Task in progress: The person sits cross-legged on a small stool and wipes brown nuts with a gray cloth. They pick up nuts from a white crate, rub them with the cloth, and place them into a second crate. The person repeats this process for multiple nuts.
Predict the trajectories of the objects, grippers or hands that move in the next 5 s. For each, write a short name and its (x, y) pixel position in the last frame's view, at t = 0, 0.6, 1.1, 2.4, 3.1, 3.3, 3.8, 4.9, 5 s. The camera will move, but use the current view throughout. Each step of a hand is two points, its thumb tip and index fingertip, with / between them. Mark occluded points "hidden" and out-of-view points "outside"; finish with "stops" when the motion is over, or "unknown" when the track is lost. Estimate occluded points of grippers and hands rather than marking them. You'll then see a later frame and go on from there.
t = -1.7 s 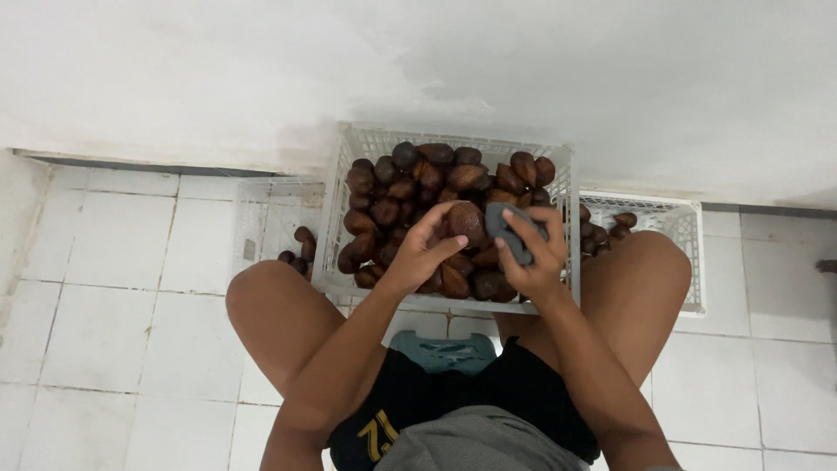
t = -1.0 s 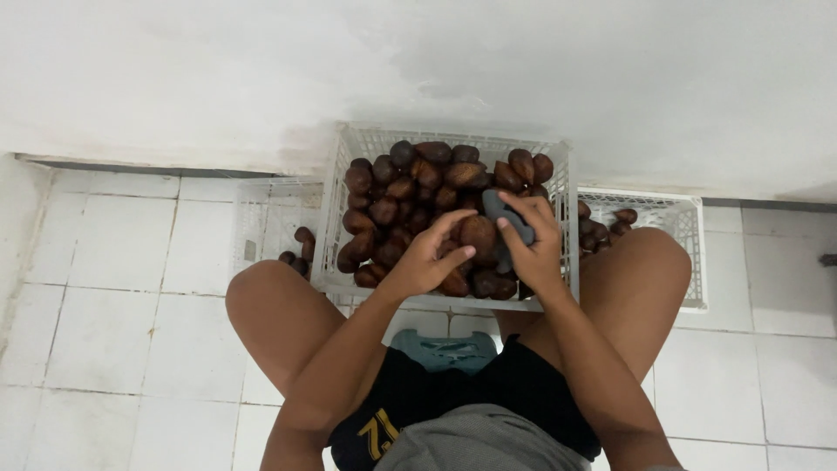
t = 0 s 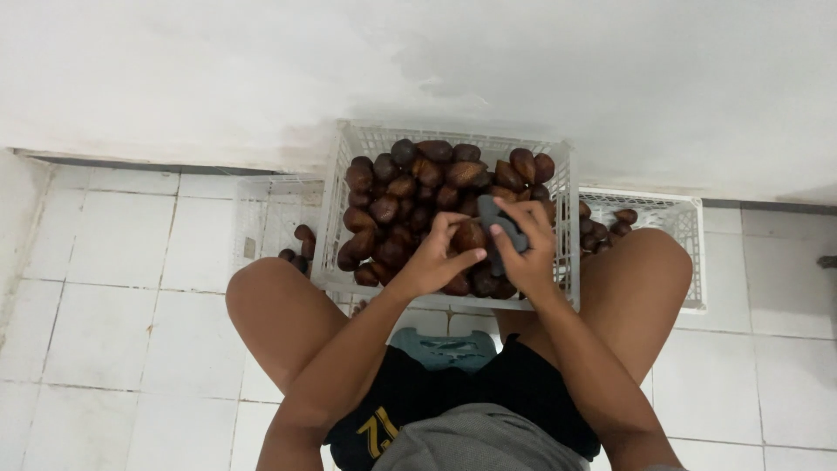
brown nut-like fruit: (468, 238) (466, 227) (463, 222) (462, 231) (458, 239) (460, 240) (476, 237) (469, 233) (468, 232)
gray cloth: (501, 230) (502, 219) (502, 226) (503, 234) (489, 236) (491, 226) (500, 262) (501, 239) (501, 238)
left hand: (482, 253)/(472, 216) (454, 225)/(467, 211) (450, 215)/(462, 208) (467, 234)/(473, 209) (468, 245)/(475, 225) stops
right hand: (498, 220)/(496, 196) (497, 215)/(495, 194) (494, 225)/(493, 201) (494, 241)/(499, 214) (479, 241)/(474, 218) (481, 229)/(481, 205) (496, 212)/(483, 218) (497, 224)/(501, 202) (494, 227)/(499, 203)

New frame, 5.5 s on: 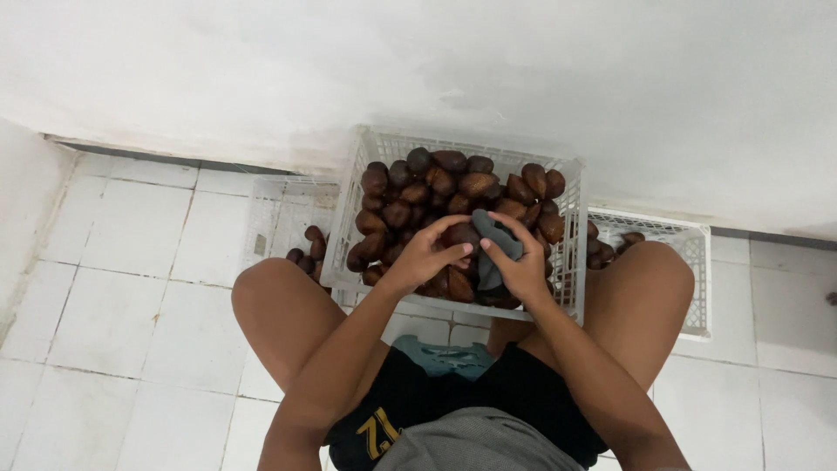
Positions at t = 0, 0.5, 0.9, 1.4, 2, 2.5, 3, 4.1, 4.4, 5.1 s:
left hand: (471, 247)/(473, 219) (471, 254)/(469, 236) (462, 248)/(459, 233) (448, 247)/(450, 226) (454, 247)/(448, 220) (463, 256)/(453, 230) (463, 252)/(455, 238) (467, 258)/(447, 239) (471, 261)/(456, 234) (463, 259)/(452, 231)
right hand: (480, 239)/(488, 214) (477, 245)/(484, 218) (478, 246)/(483, 218) (475, 253)/(476, 230) (476, 241)/(476, 217) (476, 250)/(476, 227) (488, 250)/(488, 224) (480, 252)/(483, 228) (477, 248)/(476, 226) (482, 244)/(481, 221)

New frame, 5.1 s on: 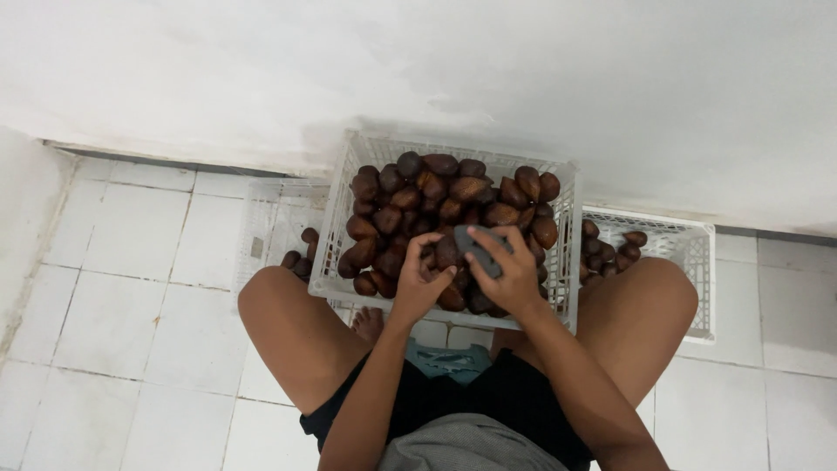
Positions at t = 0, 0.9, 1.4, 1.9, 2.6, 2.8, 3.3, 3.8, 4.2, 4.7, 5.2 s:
gray cloth: (480, 249) (492, 242) (483, 243) (480, 246) (476, 244) (475, 244) (474, 242) (495, 240) (516, 230) (496, 245) (475, 261)
left hand: (453, 267)/(441, 238) (452, 259)/(448, 238) (460, 266)/(456, 242) (461, 273)/(465, 250) (460, 271)/(463, 251) (460, 271)/(463, 250) (462, 273)/(465, 250) (459, 267)/(454, 242) (460, 266)/(454, 241) (449, 261)/(444, 255) (448, 264)/(443, 243)
right hand: (470, 252)/(469, 230) (488, 242)/(477, 231) (467, 257)/(472, 257) (469, 262)/(474, 263) (473, 259)/(475, 260) (474, 260)/(476, 261) (475, 261)/(477, 263) (506, 246)/(505, 255) (505, 234)/(521, 227) (487, 252)/(504, 221) (469, 268)/(457, 254)

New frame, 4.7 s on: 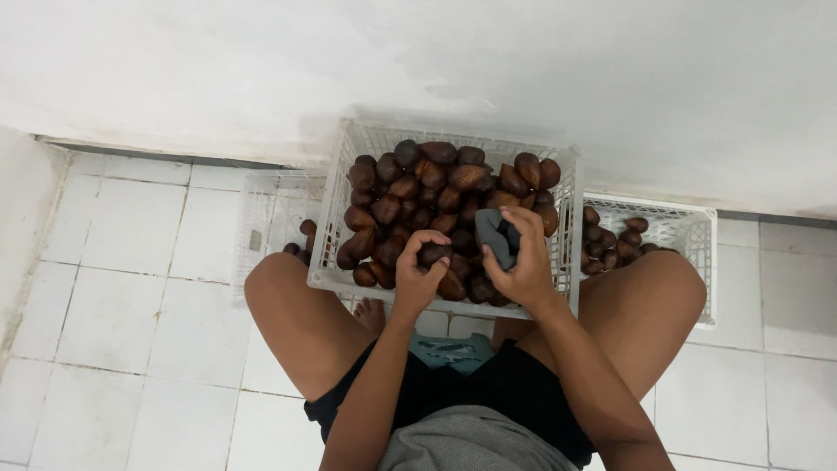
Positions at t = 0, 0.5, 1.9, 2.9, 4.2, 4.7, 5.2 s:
brown nut-like fruit: (434, 254) (439, 249) (442, 249) (444, 248) (449, 256) (462, 261) (452, 249)
gray cloth: (496, 235) (474, 252) (485, 248) (492, 239) (469, 255) (491, 262) (486, 263)
left hand: (449, 252)/(443, 246) (447, 255)/(441, 234) (454, 258)/(446, 238) (451, 255)/(448, 236) (457, 265)/(461, 230) (469, 274)/(467, 237) (459, 264)/(450, 232)
right hand: (486, 242)/(503, 211) (469, 259)/(456, 245) (482, 250)/(464, 256) (497, 242)/(472, 238) (459, 257)/(453, 242) (488, 227)/(479, 219) (475, 271)/(476, 249)

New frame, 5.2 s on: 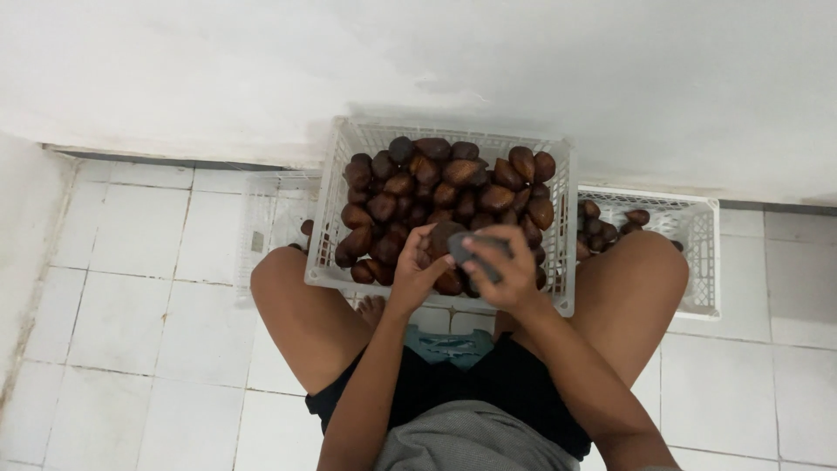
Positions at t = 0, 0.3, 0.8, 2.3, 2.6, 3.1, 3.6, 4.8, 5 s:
brown nut-like fruit: (445, 241) (442, 245) (440, 234) (439, 240) (435, 248) (426, 255) (428, 254) stops
left hand: (451, 255)/(442, 224) (449, 261)/(445, 225) (437, 246)/(437, 214) (433, 236)/(447, 225) (442, 251)/(448, 235) (425, 240)/(441, 243) (427, 244)/(441, 240) (431, 260)/(444, 239) (434, 259)/(441, 236)
right hand: (465, 260)/(466, 239) (471, 234)/(460, 217) (484, 211)/(477, 199) (468, 237)/(465, 219) (479, 227)/(476, 212) (474, 233)/(472, 217) (473, 233)/(471, 217) (472, 237)/(469, 220) (460, 249)/(464, 228)

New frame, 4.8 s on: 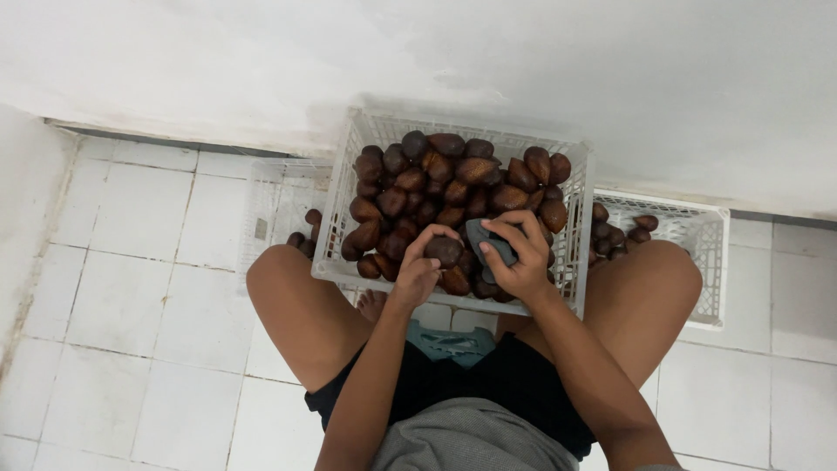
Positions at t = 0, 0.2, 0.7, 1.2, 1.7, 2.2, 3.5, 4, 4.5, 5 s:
brown nut-like fruit: (443, 250) (442, 247) (441, 236) (444, 238) (449, 240) (455, 238) (451, 231) (444, 237) (440, 245) (430, 243)
gray cloth: (488, 245) (484, 250) (487, 256) (480, 257) (482, 242) (495, 243) (497, 238) (492, 242) (479, 248) (471, 248)
left hand: (442, 258)/(455, 238) (444, 257)/(451, 234) (454, 250)/(445, 223) (450, 251)/(447, 227) (467, 253)/(456, 222) (472, 256)/(458, 224) (446, 233)/(456, 220) (443, 236)/(448, 218) (463, 238)/(459, 234) (459, 238)/(453, 231)
right hand: (485, 237)/(483, 220) (472, 249)/(478, 228) (475, 247)/(467, 238) (469, 252)/(463, 242) (470, 246)/(467, 231) (483, 254)/(483, 232) (505, 224)/(513, 233) (499, 230)/(508, 217) (474, 247)/(486, 234) (454, 269)/(486, 223)

